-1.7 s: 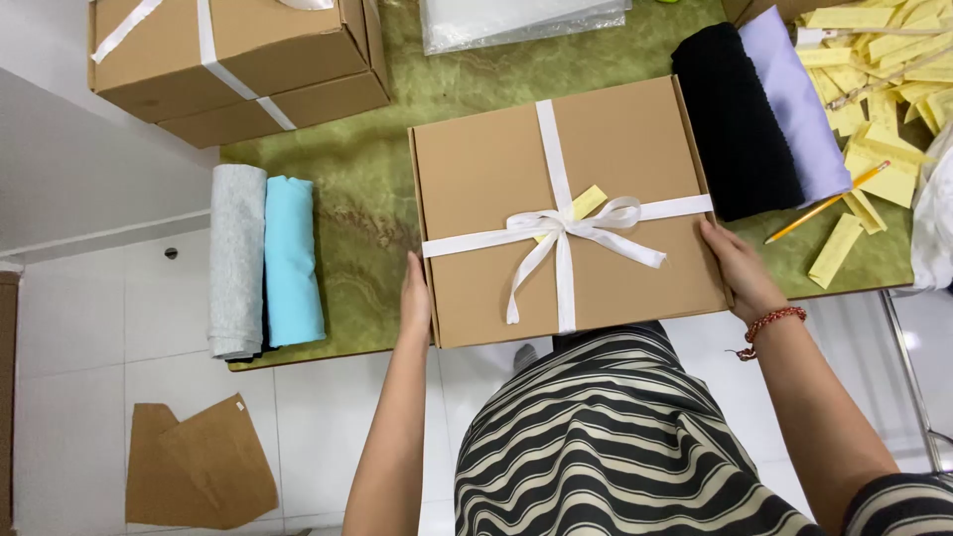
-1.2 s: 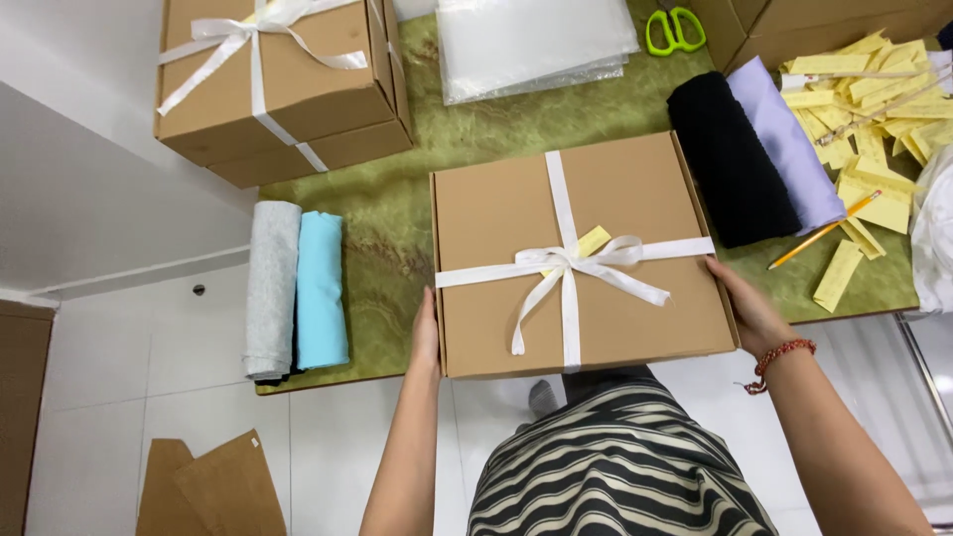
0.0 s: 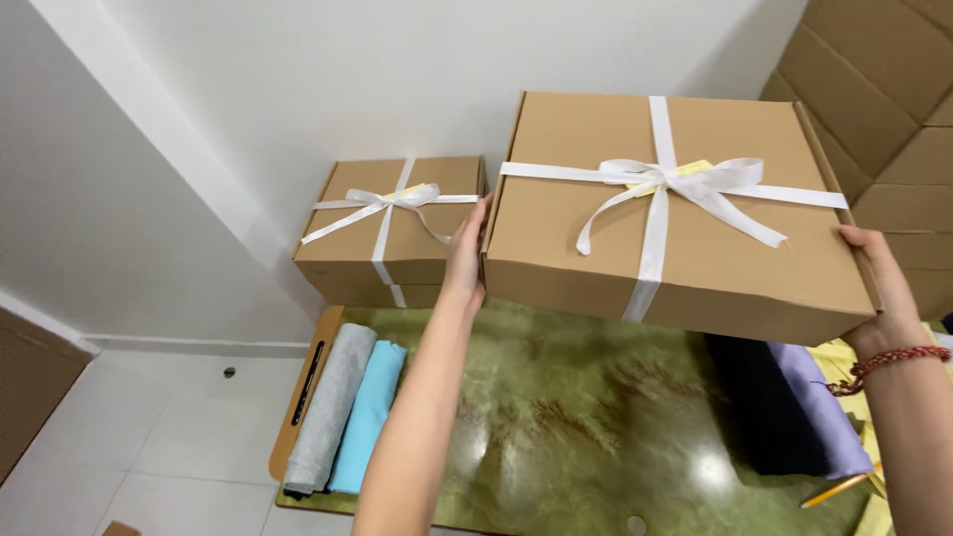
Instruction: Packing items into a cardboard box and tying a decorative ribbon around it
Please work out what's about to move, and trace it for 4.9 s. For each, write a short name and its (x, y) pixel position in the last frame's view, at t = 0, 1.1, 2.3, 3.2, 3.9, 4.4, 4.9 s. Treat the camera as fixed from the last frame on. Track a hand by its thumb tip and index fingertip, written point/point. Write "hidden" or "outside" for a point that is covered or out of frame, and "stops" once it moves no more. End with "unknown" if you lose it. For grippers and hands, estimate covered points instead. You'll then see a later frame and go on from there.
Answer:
cardboard box with white ribbon: (666, 201) (397, 182) (380, 187) stops
left hand: (483, 200)/(499, 190) (252, 194)/(287, 195) (410, 316)/(387, 300) (539, 422)/(511, 398) (549, 395)/(517, 369) (533, 284)/(506, 281) (530, 279)/(526, 281)
right hand: (844, 230)/(822, 237) (477, 184)/(480, 193) (536, 384)/(532, 354) (633, 410)/(633, 385) (615, 356)/(631, 324) (623, 327)/(637, 307) (626, 325)/(638, 305)

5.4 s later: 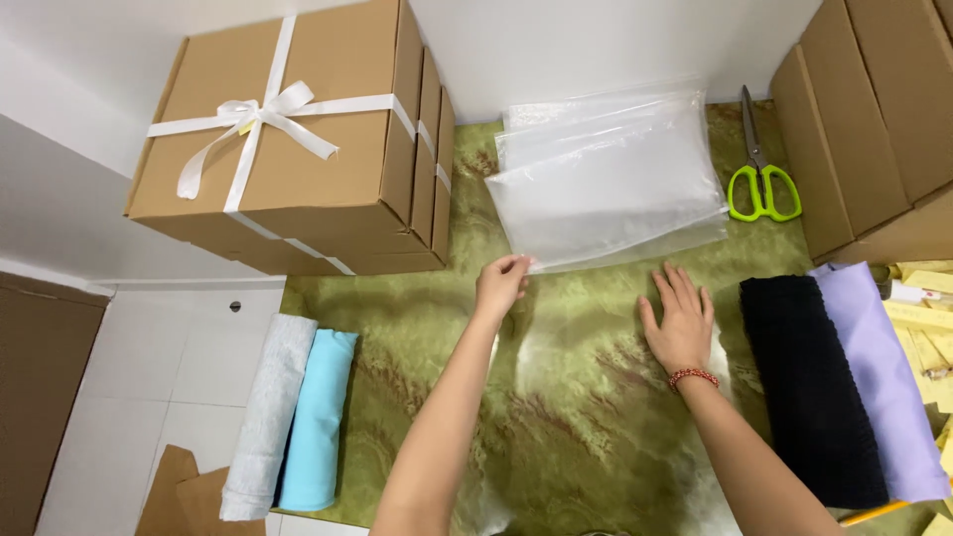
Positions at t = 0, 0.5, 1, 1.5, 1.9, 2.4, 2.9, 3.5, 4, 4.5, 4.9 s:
clear plastic zip bag: (603, 201) (601, 224) (614, 226) (590, 342) (592, 339) (575, 303) (587, 308) (581, 310) (572, 317) stops
left hand: (531, 261)/(526, 259) (537, 280)/(530, 280) (566, 284)/(563, 284) (525, 390)/(524, 405) (503, 335)/(524, 329) (461, 217)/(476, 205) (471, 209)/(508, 203) (588, 393)/(578, 354) (551, 400)/(552, 364) (689, 407)/(693, 401) (682, 407)/(683, 404)
right hand: (640, 298)/(653, 272) (641, 348)/(645, 323) (639, 352)/(644, 327) (656, 379)/(667, 352) (636, 384)/(637, 354) (642, 397)/(639, 370) (643, 402)/(638, 375) (642, 400)/(638, 378) (709, 401)/(701, 405) (715, 414)/(710, 406) (705, 415)/(701, 408)

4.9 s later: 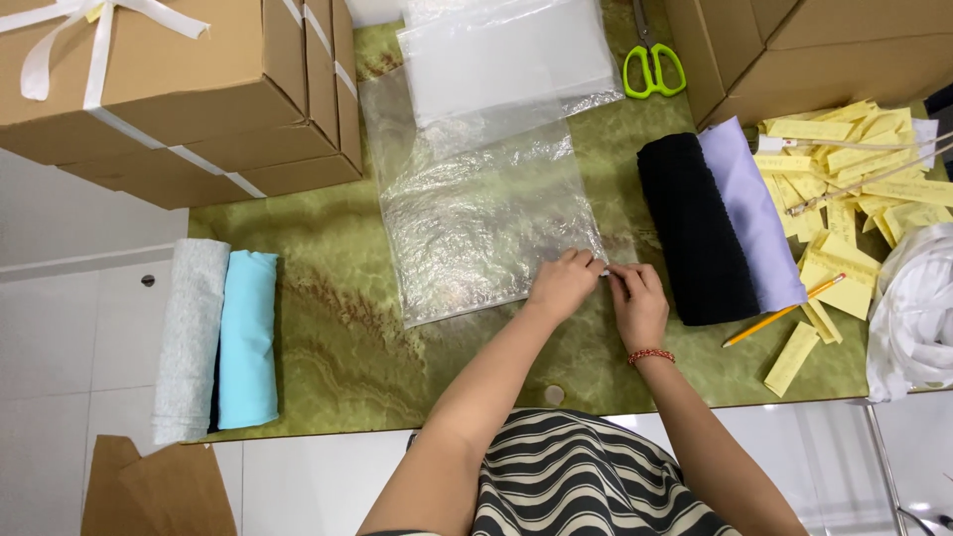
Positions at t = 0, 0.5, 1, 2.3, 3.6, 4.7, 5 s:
clear plastic zip bag: (484, 201) (484, 203) (486, 202) (492, 201) (518, 163) (496, 200) (491, 197)
rolled light grey cloth: (191, 339) (191, 339) (191, 339) (191, 339) (191, 339) (196, 314) (187, 325)
left hand: (595, 274)/(596, 271) (585, 277)/(581, 279) (419, 315)/(413, 321) (456, 302)/(465, 289) (470, 299)/(492, 266) (224, 340)/(173, 343) (219, 343)/(177, 347)
right hand: (613, 275)/(609, 268) (610, 278)/(612, 277) (612, 276)/(616, 274) (565, 289)/(561, 286) (514, 262)/(510, 203) (516, 296)/(508, 285) (515, 296)/(506, 283)

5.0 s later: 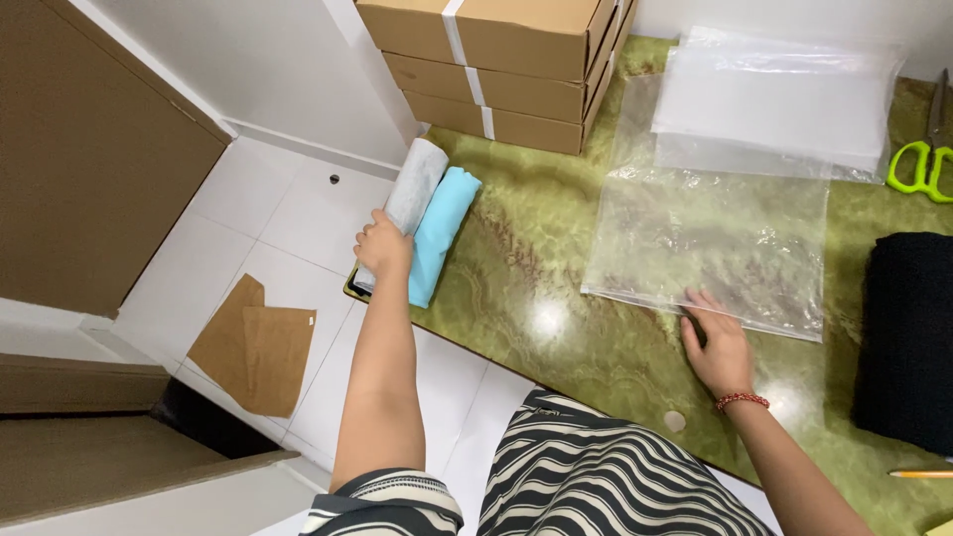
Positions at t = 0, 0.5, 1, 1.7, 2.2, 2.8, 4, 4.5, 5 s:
clear plastic zip bag: (715, 216) (720, 216) (721, 222) (716, 221) (750, 209) (748, 234) (725, 260) (716, 285) (705, 266)
rolled light grey cloth: (402, 208) (561, 185) (777, 326) (778, 353) (744, 384) (749, 288) (719, 296) (708, 313) (693, 259)
left hand: (408, 236)/(381, 223) (562, 213)/(534, 194) (772, 355)/(738, 318) (641, 303)/(666, 281) (644, 291)/(696, 263) (680, 337)/(723, 317) (622, 346)/(596, 291) (604, 360)/(592, 309) (602, 364)/(590, 306)
right hand: (681, 319)/(678, 303) (691, 313)/(691, 302) (859, 323)/(784, 307) (758, 338)/(785, 330) (733, 379)/(738, 361) (751, 283)/(755, 293) (752, 349)/(818, 313) (665, 373)/(672, 335) (652, 310)/(653, 281)

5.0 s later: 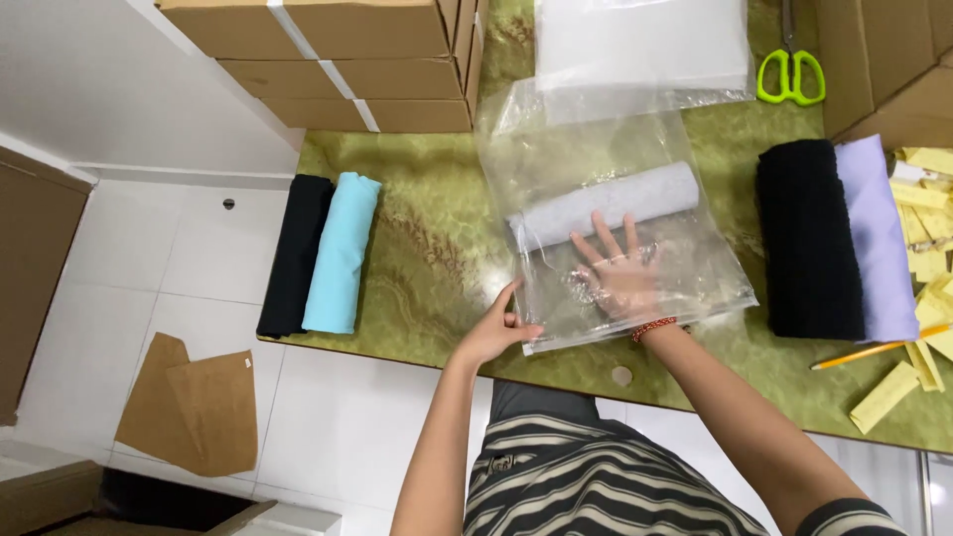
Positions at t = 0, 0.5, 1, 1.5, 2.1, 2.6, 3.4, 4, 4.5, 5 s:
clear plastic zip bag: (610, 216) (614, 210) (648, 245) (638, 242) (630, 220) (639, 234) (636, 243) (649, 249) (641, 240) (622, 245)
rolled light grey cloth: (603, 207) (598, 174) (639, 207) (629, 176) (622, 122) (627, 121) (627, 121) (650, 130) (624, 133) (624, 133)
left hand: (541, 335)/(517, 279) (535, 330)/(501, 273) (559, 283)/(535, 265) (551, 291)/(542, 295) (553, 295)/(540, 301) (535, 276)/(532, 283) (537, 262)/(526, 258) (605, 188)/(588, 143) (590, 203)/(568, 164) (565, 204)/(536, 169)
right hand: (575, 270)/(569, 241) (597, 235)/(621, 186) (621, 282)/(648, 237) (586, 215)/(591, 183) (586, 153)/(587, 116) (654, 247)/(701, 216) (701, 384)/(681, 384) (650, 177)/(663, 143) (589, 198)/(592, 173) (672, 196)/(694, 171)

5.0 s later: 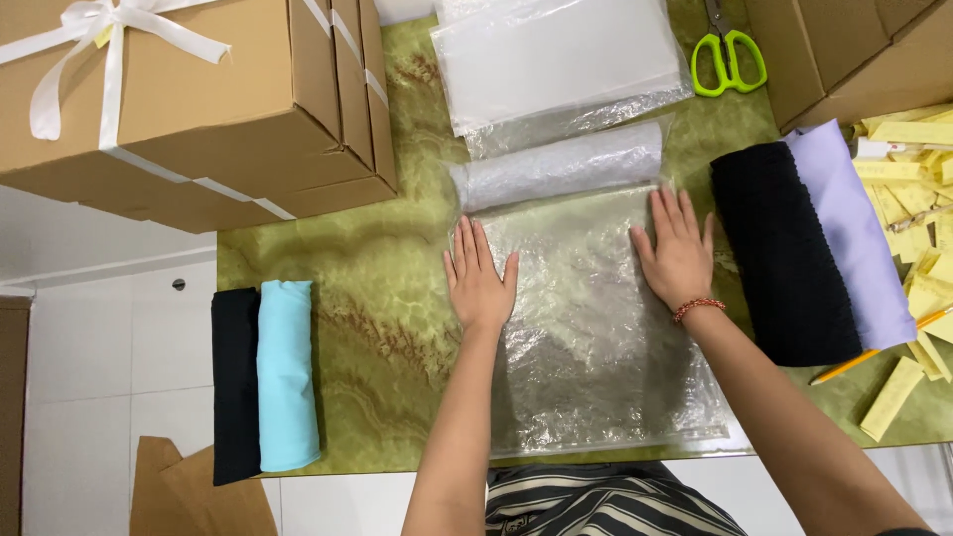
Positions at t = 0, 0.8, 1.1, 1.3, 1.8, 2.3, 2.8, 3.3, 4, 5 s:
clear plastic zip bag: (588, 290) (577, 298) (591, 301) (587, 297) (579, 290) (576, 281) (565, 277) (569, 301) (570, 289) (580, 223)
left hand: (518, 257)/(477, 225) (492, 379)/(460, 357) (494, 386)/(484, 386) (484, 388)/(477, 386) (497, 359)/(495, 352) (483, 335)/(484, 336) (438, 337)/(442, 339) (436, 327)/(457, 346) (444, 287)/(444, 284) (440, 273)/(447, 270)
right hand: (630, 228)/(647, 194) (652, 322)/(651, 303) (522, 453)/(522, 416) (510, 461)/(494, 428) (515, 366)/(505, 351) (509, 341)/(514, 343) (683, 365)/(684, 362) (695, 299)/(690, 308) (692, 264)/(696, 281) (742, 239)/(736, 249)

